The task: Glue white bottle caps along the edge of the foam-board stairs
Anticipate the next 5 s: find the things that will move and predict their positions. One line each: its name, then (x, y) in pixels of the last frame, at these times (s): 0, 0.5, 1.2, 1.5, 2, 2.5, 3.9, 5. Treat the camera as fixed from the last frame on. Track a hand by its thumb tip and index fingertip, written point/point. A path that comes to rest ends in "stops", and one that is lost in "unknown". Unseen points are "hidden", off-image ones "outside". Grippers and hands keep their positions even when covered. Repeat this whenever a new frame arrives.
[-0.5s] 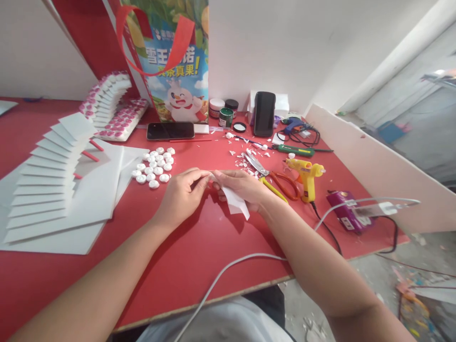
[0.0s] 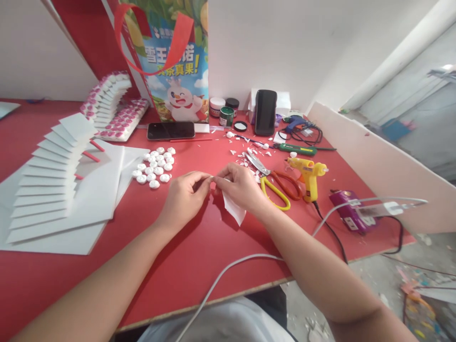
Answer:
white tissue paper strip: (232, 206) (227, 207) (224, 207) (226, 206) (229, 203) (229, 203) (229, 191) (227, 198)
left hand: (211, 179)/(214, 184) (208, 175)/(211, 184) (210, 178)/(214, 181) (210, 180)/(218, 176) (211, 179)/(220, 178) (210, 178)/(216, 181) (206, 171)/(213, 176) (212, 174)/(217, 174)
right hand: (214, 178)/(217, 183) (211, 177)/(213, 180) (212, 176)/(216, 183) (214, 175)/(216, 181) (210, 178)/(215, 181) (206, 177)/(217, 181) (210, 172)/(209, 174) (215, 176)/(220, 184)

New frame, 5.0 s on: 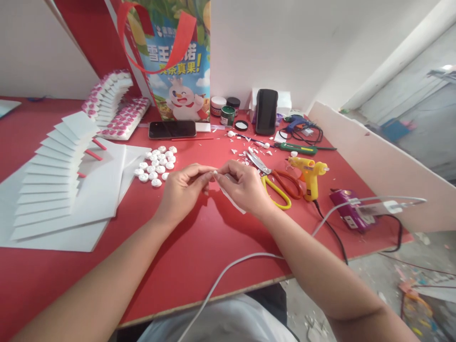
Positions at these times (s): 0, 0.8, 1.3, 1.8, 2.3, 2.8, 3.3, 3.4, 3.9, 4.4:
white tissue paper strip: (229, 197) (232, 187) (228, 193) (235, 197) (226, 196) (227, 194) (221, 183) (220, 182) (232, 190) (225, 188)
right hand: (217, 175)/(222, 182) (225, 153)/(228, 166) (210, 177)/(225, 184) (213, 178)/(216, 187) (218, 176)/(228, 191) (215, 171)/(220, 188) (217, 177)/(220, 188) (215, 177)/(219, 189) (219, 162)/(207, 174) (208, 173)/(222, 187)

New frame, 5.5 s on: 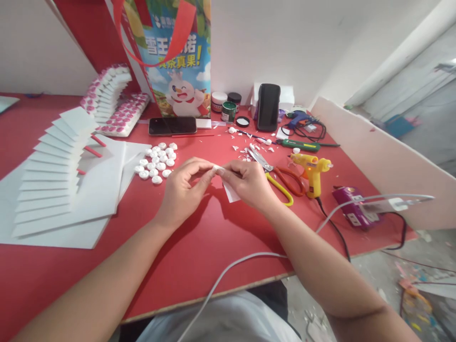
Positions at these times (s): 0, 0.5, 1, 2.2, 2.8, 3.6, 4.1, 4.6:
white tissue paper strip: (228, 186) (224, 186) (226, 187) (227, 178) (221, 172) (215, 173) (213, 167) (217, 168)
left hand: (216, 170)/(217, 172) (214, 172)/(221, 169) (219, 174)/(222, 171) (216, 169)/(217, 170) (216, 167)/(215, 167) (220, 173)/(221, 171) (214, 168)/(217, 167) (214, 172)/(224, 164)
right hand: (216, 168)/(225, 183) (219, 169)/(223, 184) (219, 173)/(219, 185) (215, 169)/(215, 175) (215, 170)/(223, 178) (216, 173)/(218, 178) (215, 169)/(220, 178) (214, 168)/(221, 181)

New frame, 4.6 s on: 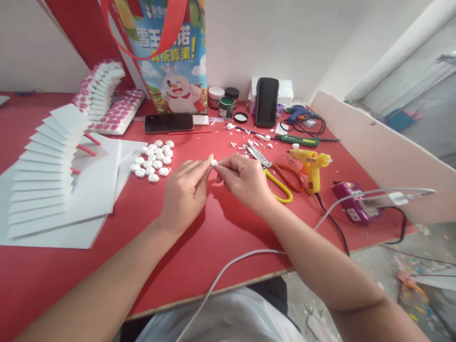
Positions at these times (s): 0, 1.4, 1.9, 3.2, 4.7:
white tissue paper strip: (214, 164) (220, 173) (220, 169) (223, 171) (212, 165)
right hand: (211, 165)/(218, 178) (216, 161)/(210, 169) (206, 167)/(214, 171) (231, 138)/(217, 164) (215, 171)/(224, 185)

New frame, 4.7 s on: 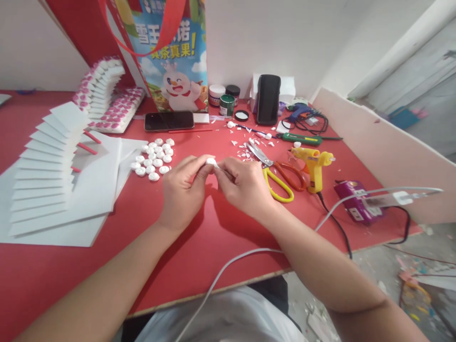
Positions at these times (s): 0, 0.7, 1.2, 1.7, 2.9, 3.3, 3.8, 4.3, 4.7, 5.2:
white tissue paper strip: (212, 163) (215, 168) (215, 165) (218, 165) (214, 164) (216, 165) (212, 168) (199, 160) (193, 167) (212, 172)
left hand: (211, 163)/(219, 165) (217, 169)/(220, 163) (218, 166)/(216, 167) (214, 164)/(214, 166) (215, 165)/(215, 165) (213, 167)/(219, 164) (218, 168)/(219, 169) (205, 163)/(201, 169) (203, 173)/(201, 173) (215, 176)/(214, 176)
right hand: (215, 169)/(225, 184) (218, 170)/(223, 182) (218, 168)/(225, 177) (208, 169)/(221, 166) (218, 169)/(224, 180) (218, 168)/(223, 181) (210, 166)/(221, 182) (224, 139)/(220, 166) (223, 140)/(222, 165) (221, 172)/(217, 171)

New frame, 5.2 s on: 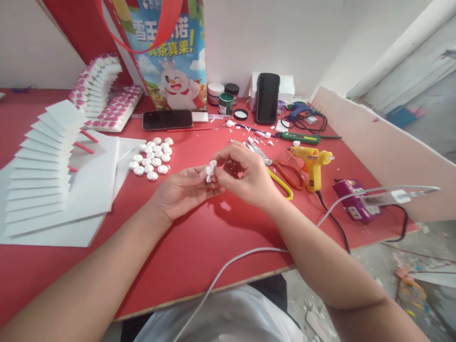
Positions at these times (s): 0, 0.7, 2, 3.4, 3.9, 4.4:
left hand: (213, 175)/(213, 175) (217, 169)/(218, 168) (214, 164)/(213, 165) (224, 168)/(217, 168) (213, 171)/(215, 171) (216, 169)/(214, 171)
right hand: (219, 171)/(216, 170) (224, 171)/(223, 172) (217, 170)/(221, 184) (223, 170)/(226, 182) (216, 171)/(220, 183) (219, 173)/(222, 184)

